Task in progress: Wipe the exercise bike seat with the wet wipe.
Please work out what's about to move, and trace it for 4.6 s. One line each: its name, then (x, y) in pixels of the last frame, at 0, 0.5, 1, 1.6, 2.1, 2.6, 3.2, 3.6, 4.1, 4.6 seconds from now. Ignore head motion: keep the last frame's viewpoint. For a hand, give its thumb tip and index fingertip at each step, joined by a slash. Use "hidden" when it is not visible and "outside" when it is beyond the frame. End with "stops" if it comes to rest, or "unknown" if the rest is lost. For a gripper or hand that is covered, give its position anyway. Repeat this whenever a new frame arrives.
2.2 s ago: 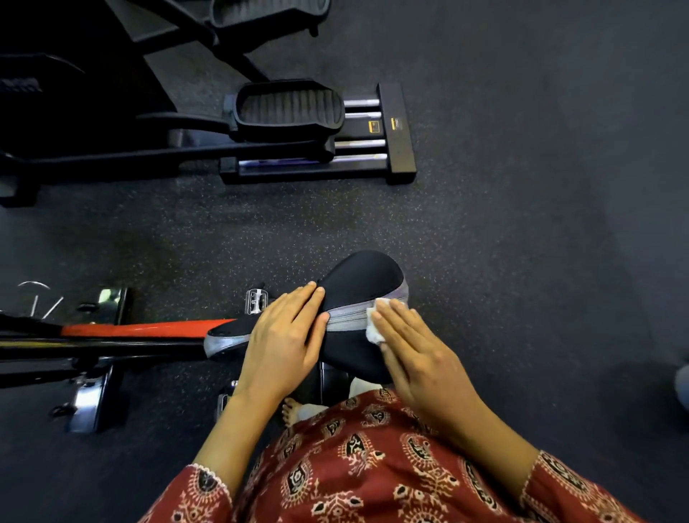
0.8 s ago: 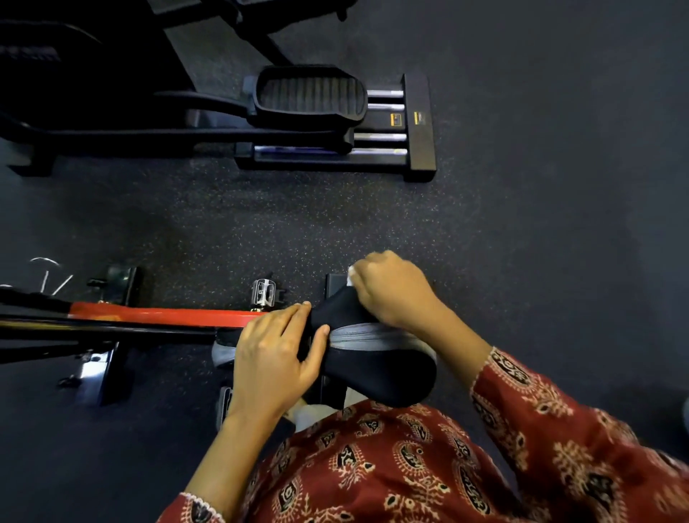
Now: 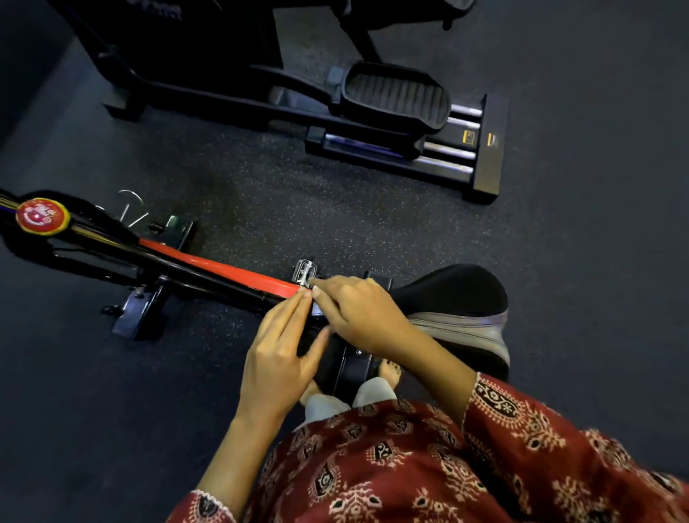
white wet wipe: (399, 292) (373, 308) (488, 283) (462, 324) (387, 315) (416, 350) (446, 373) (482, 381) (482, 343) (481, 327)
left hand: (325, 323)/(306, 293) (361, 310)/(354, 289) (463, 325)/(457, 289) (424, 334)/(439, 298) (358, 331)/(380, 290) (351, 329)/(375, 297) (409, 348)/(431, 313) (439, 355)/(465, 315) (442, 352)/(464, 300) (434, 341)/(447, 285)
right hand: (315, 295)/(312, 289) (375, 304)/(371, 291) (491, 284)/(491, 267) (434, 341)/(450, 318) (383, 340)/(399, 310) (419, 380)/(433, 354) (424, 383)/(463, 379) (515, 367)/(488, 366) (478, 354)/(500, 340) (482, 325)/(509, 310)

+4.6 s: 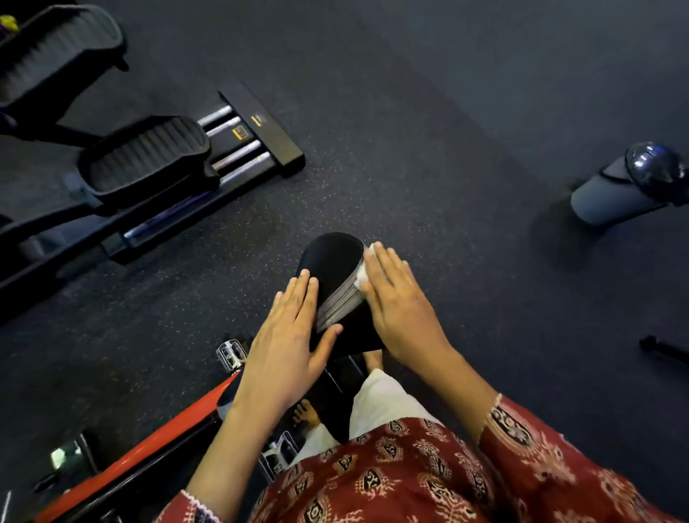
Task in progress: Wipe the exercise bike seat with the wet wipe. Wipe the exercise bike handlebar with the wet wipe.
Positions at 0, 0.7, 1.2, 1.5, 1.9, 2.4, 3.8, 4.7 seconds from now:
white wet wipe: (363, 274) (345, 270) (333, 268) (308, 321) (257, 370) (281, 374) (323, 259) outside
left hand: (341, 324)/(312, 273) (336, 321)/(291, 304) (294, 344)/(265, 338) (282, 369)/(252, 358) (248, 418)/(221, 403) (215, 432)/(212, 405) (330, 328)/(290, 321) outside
right hand: (360, 274)/(367, 243) (304, 245)/(307, 247) (324, 269)/(301, 242) (324, 334)/(289, 316) (250, 366)/(254, 356) (316, 361)/(281, 357) (318, 265)/(292, 244) outside

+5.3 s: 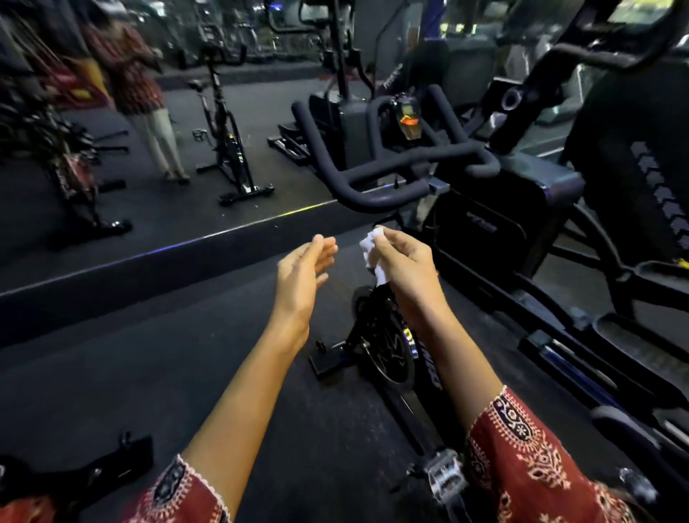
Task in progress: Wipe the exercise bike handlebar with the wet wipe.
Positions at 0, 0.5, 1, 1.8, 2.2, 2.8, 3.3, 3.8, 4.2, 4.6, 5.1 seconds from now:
white wet wipe: (374, 250) (328, 161) (302, 90) (309, 129) (322, 137) (347, 176) (371, 202) (369, 193) (379, 196) (389, 196) (357, 201)
left hand: (320, 236)/(340, 240) (294, 150)/(307, 152) (282, 108)/(286, 99) (292, 120)/(300, 107) (304, 134)/(313, 122) (332, 182)/(344, 172) (355, 182)/(357, 179) stops
right hand: (374, 232)/(367, 242) (327, 143)/(319, 155) (298, 93)/(306, 86) (304, 131)/(319, 122) (316, 140)/(333, 136) (335, 188)/(347, 177) (376, 189)/(381, 193) (367, 198)/(372, 189) (371, 207)/(380, 189) (380, 202)/(392, 188) (364, 193)/(370, 190)

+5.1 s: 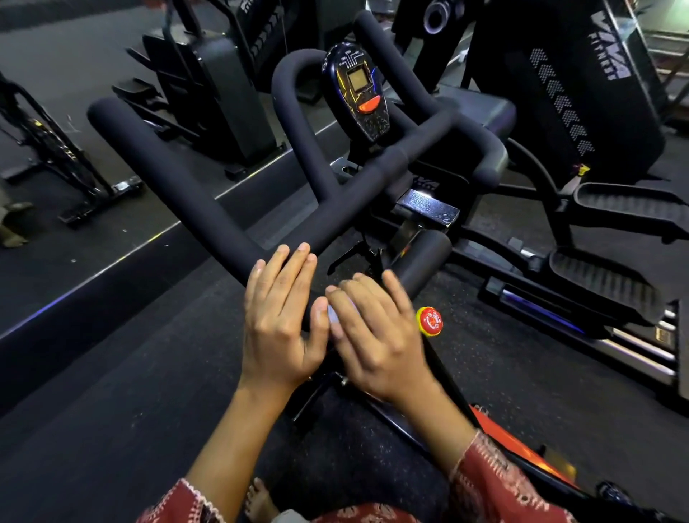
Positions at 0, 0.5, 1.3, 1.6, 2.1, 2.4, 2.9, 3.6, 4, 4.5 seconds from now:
white wet wipe: (333, 316) (382, 291) (421, 287) (402, 289) (362, 317) hidden hidden hidden hidden hidden
left hand: (317, 286)/(305, 252) (318, 285)/(306, 252) (317, 286)/(307, 253) (318, 286)/(306, 253) (319, 286)/(306, 252) (319, 286)/(307, 254) (313, 297)/(303, 253) (126, 194)/(136, 163) (87, 112)/(96, 93) (86, 138)/(82, 98)
right hand: (347, 304)/(346, 276) (393, 261)/(387, 255) (382, 326)/(390, 283) (379, 304)/(376, 272) (369, 305)/(359, 269) (370, 285)/(365, 275) (332, 297)/(337, 292) (200, 214)/(197, 164) (165, 186)/(151, 157) (125, 138)/(157, 109)

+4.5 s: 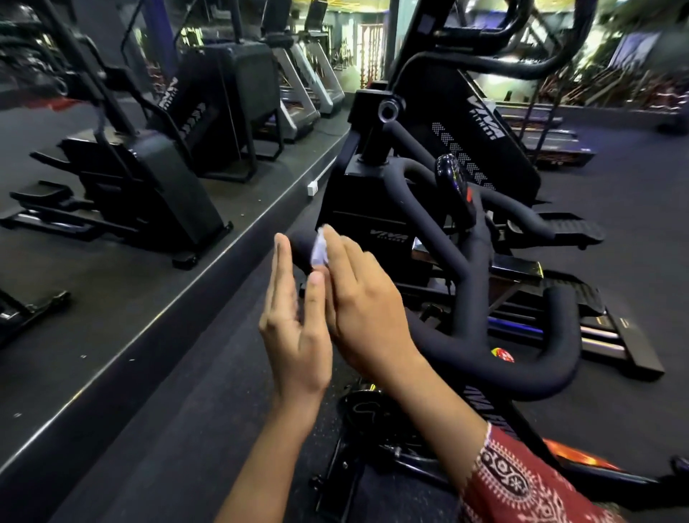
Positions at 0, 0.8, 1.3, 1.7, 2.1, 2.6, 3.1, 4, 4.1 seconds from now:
white wet wipe: hidden hidden (543, 354) (467, 334) (467, 277) (475, 240) (521, 272) (515, 235) (491, 225)
left hand: (316, 272)/(282, 234) (498, 346)/(459, 321) (494, 349)/(457, 326) (491, 348)/(455, 331) (502, 316)/(459, 293) (558, 247)/(485, 233) (552, 251)/(493, 234) (539, 251)/(494, 231) (536, 250)/(499, 225)
right hand: (320, 263)/(328, 230) (555, 330)/(531, 331) (551, 343)/(530, 349) (480, 327)/(434, 309) (489, 272)/(462, 269) (493, 254)/(469, 231) (530, 269)/(507, 266) (522, 240)/(514, 230) (501, 233)/(486, 225)

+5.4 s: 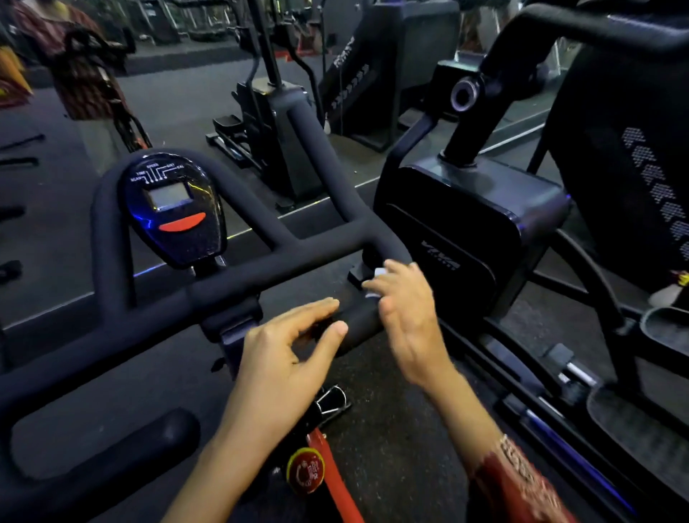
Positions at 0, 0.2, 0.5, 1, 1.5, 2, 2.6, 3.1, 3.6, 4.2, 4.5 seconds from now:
white wet wipe: (378, 280) (363, 286) (398, 271) (394, 295) (401, 251) (403, 253) (393, 241) (296, 96) (295, 106) (291, 111) (325, 163)
left hand: (344, 325)/(347, 297) (347, 336)/(344, 310) (345, 336)/(339, 317) (344, 336)/(342, 317) (367, 276)/(362, 252) (368, 236)/(360, 203) (353, 210)/(346, 190) (264, 98)/(289, 116) (269, 98)/(293, 116) (276, 98)/(302, 109) (279, 97)/(291, 119)
right hand: (385, 287)/(366, 282) (363, 311)/(336, 301) (406, 290)/(401, 259) (384, 313)/(391, 276) (403, 238)/(388, 230) (404, 266)/(394, 236) (383, 236)/(371, 208) (300, 138)/(292, 125) (294, 104)/(291, 92) (287, 122)/(287, 109) (339, 172)/(320, 154)

